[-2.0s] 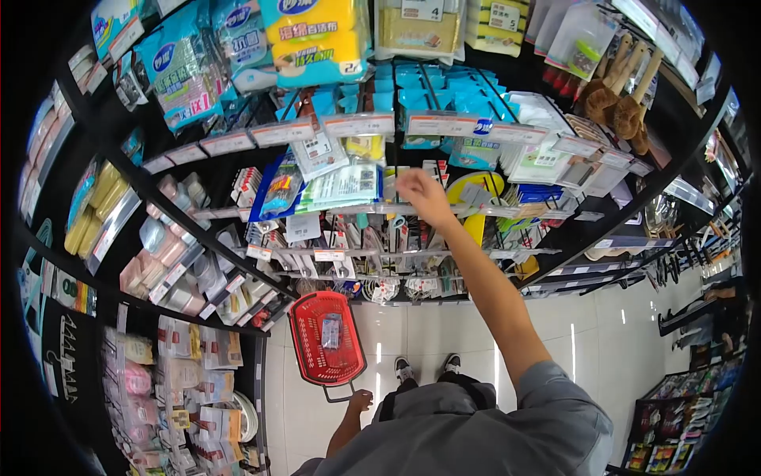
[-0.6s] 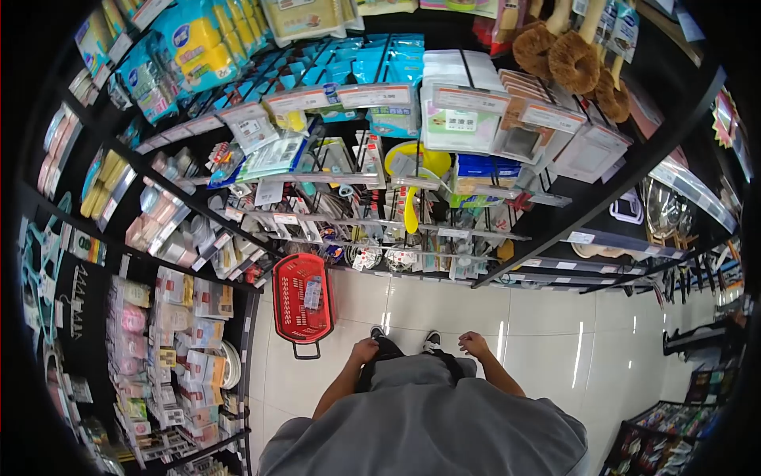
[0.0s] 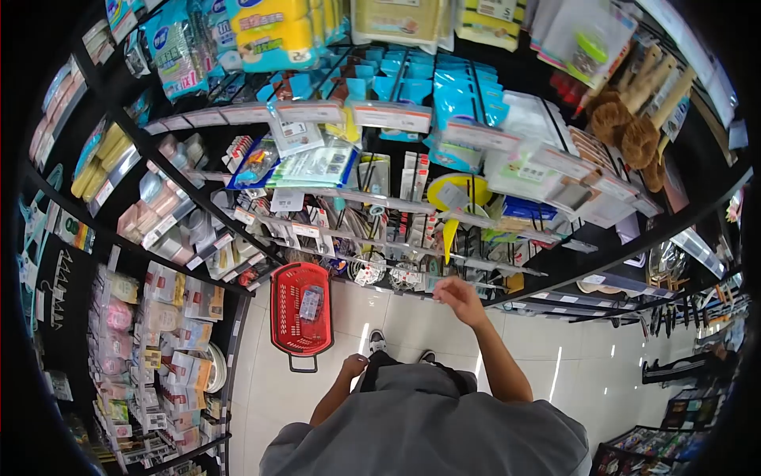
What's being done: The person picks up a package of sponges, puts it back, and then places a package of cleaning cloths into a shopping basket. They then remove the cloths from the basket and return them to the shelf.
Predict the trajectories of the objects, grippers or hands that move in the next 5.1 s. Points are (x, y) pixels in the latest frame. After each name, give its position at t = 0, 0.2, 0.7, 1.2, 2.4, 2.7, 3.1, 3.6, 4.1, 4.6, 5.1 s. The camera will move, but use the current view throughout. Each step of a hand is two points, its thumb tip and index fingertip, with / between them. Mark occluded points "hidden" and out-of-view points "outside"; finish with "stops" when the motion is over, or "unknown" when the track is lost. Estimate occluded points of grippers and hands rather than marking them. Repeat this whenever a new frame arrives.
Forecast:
blue packs of green scouring pads: (402, 89) (402, 89) (402, 89) (405, 97) (406, 96) (411, 106) (400, 116) (399, 123) (397, 121) (396, 128) (396, 128)
left hand: (367, 362)/(367, 360) (366, 316)/(366, 311) (367, 180)/(366, 160) (398, 131)/(388, 108) (395, 110)/(395, 86) (391, 121)/(382, 98) (383, 148)/(387, 116) (381, 153)/(385, 120) (377, 152)/(378, 117) (335, 134)/(331, 123) (347, 111)/(332, 97)
right hand: (441, 295)/(440, 290) (432, 258)/(429, 251) (411, 174)/(417, 152) (402, 136)/(421, 110) (396, 89)/(417, 87) (404, 121)/(416, 116) (383, 133)/(393, 123) (381, 138)/(395, 123) (384, 145)/(405, 123) (347, 161)/(360, 138) (346, 97)/(376, 93)

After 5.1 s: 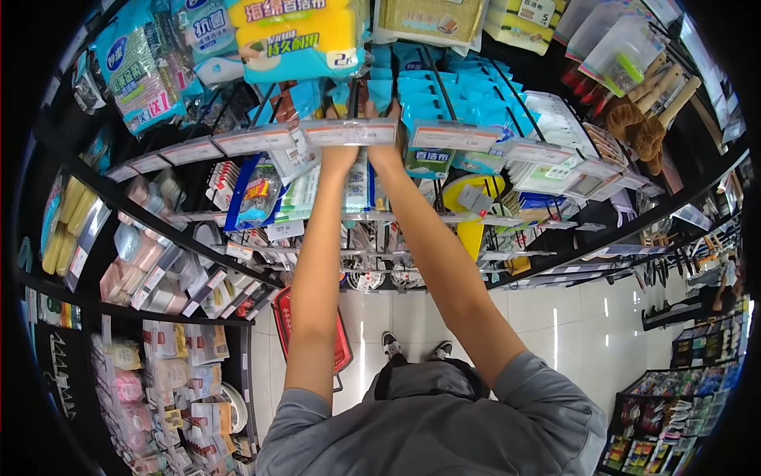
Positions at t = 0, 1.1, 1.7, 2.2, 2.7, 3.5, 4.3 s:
small yellow sponge packs: (360, 119) (352, 122) (359, 155) stops
left hand: (363, 122)/(340, 106) (345, 122)/(330, 109) (347, 152)/(340, 130) (352, 167)/(330, 144) (364, 393)/(362, 391) (446, 356)/(442, 353) (448, 348)/(445, 341)
right hand: (367, 107)/(394, 99) (356, 108)/(372, 97) (353, 146)/(392, 119) (379, 210)/(402, 175) (504, 382)/(504, 383) (516, 364)/(514, 363) (513, 346)/(509, 346)

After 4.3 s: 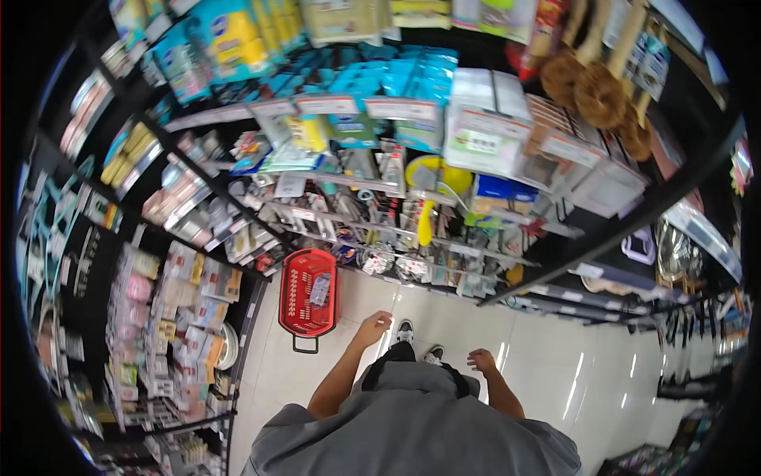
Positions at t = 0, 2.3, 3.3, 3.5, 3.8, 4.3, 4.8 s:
blue pack of striped cleaning cloths: (120, 140) (120, 140) (120, 140) (120, 140) (120, 140) (121, 139) (141, 187)
left hand: (387, 324)/(388, 318) (305, 399)/(307, 396) (281, 377)/(282, 379) (263, 346)/(265, 348) (156, 218)/(160, 215) (109, 152)/(120, 149) (144, 226)/(143, 221)
right hand: (472, 356)/(469, 355) (406, 396)/(406, 394) (383, 396)/(385, 392) (349, 371)/(349, 368) (328, 357)/(331, 353) (360, 377)/(362, 374) (326, 308)/(327, 302)

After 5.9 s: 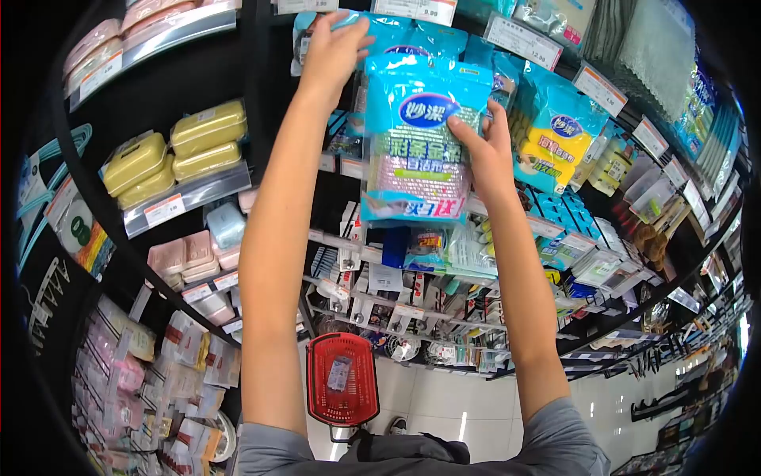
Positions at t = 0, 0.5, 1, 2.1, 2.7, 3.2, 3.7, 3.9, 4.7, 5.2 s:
blue pack of striped cleaning cloths: (422, 140) (408, 98) (401, 91) (396, 83) stops
blue antibacterial sponge pack: (503, 81) (503, 81) (503, 81) (503, 81) (502, 110) (484, 104) (482, 106) stops
left hand: (366, 26)/(357, 19) (385, 8)/outside (388, 25)/outside (405, 141)/(400, 95) (462, 208)/(467, 187) (463, 188)/(466, 164) (457, 227)/(464, 204) (445, 262)/(455, 243) outside (402, 473)/(398, 469)
right hand: (456, 120)/(473, 101) (436, 75)/(463, 63) (427, 65)/(456, 58) (450, 150)/(465, 130) (483, 131)/(516, 123) (471, 122)/(501, 119) (476, 128)/(514, 126) (476, 139)/(511, 132) (469, 471)/(469, 466) outside/(468, 473)

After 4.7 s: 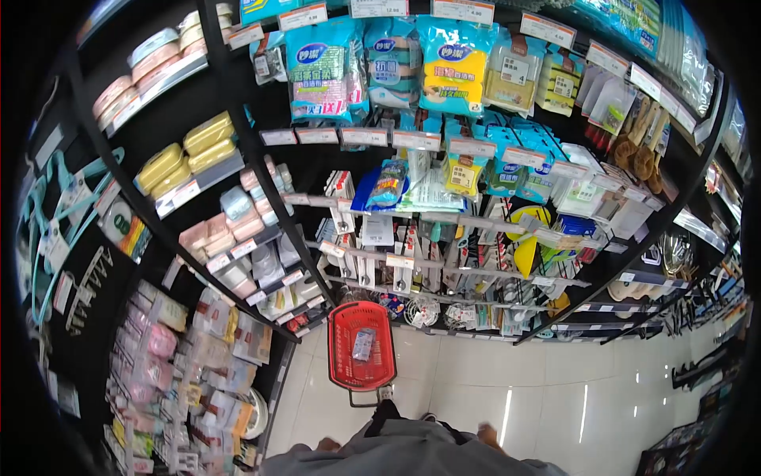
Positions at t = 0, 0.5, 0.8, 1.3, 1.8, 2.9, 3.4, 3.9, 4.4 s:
left hand: (341, 447)/(338, 446) (398, 425)/(396, 422) (350, 457)/(347, 458) (337, 432)/(339, 431) (311, 425)/(315, 425) (377, 452)/(369, 451) (376, 443)/(371, 443) (379, 441)/(375, 440) (386, 437)/(383, 437)
right hand: (478, 432)/(479, 427) (477, 438)/(475, 434) (475, 431)/(472, 427) (433, 441)/(432, 439) (430, 455)/(430, 454) (471, 462)/(468, 463) (463, 459)/(463, 456) (462, 451)/(459, 449) (465, 456)/(464, 454)

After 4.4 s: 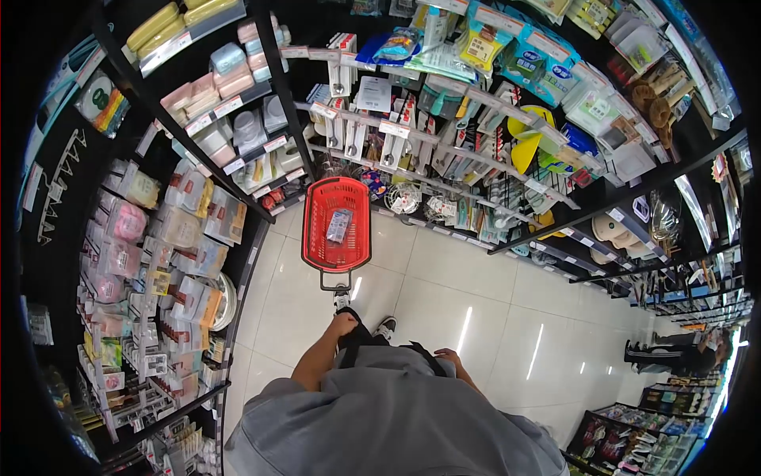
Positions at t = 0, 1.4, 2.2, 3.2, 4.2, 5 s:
red shopping basket: (337, 225) (337, 222) (329, 226) (312, 183) (316, 226) (317, 239)
pack of pink and blue sponges: (339, 225) (339, 225) (324, 240) (329, 191) (374, 263) (365, 266)
left hand: (357, 323)/(354, 322) (312, 257)/(302, 256) (302, 255)/(299, 258) (276, 254)/(272, 245) (297, 260)/(296, 263) (290, 272)/(289, 275)
right hand: (435, 355)/(435, 352) (397, 314)/(400, 312) (383, 304)/(385, 303) (300, 210)/(324, 190) (369, 270)/(373, 255) (361, 269)/(367, 256)

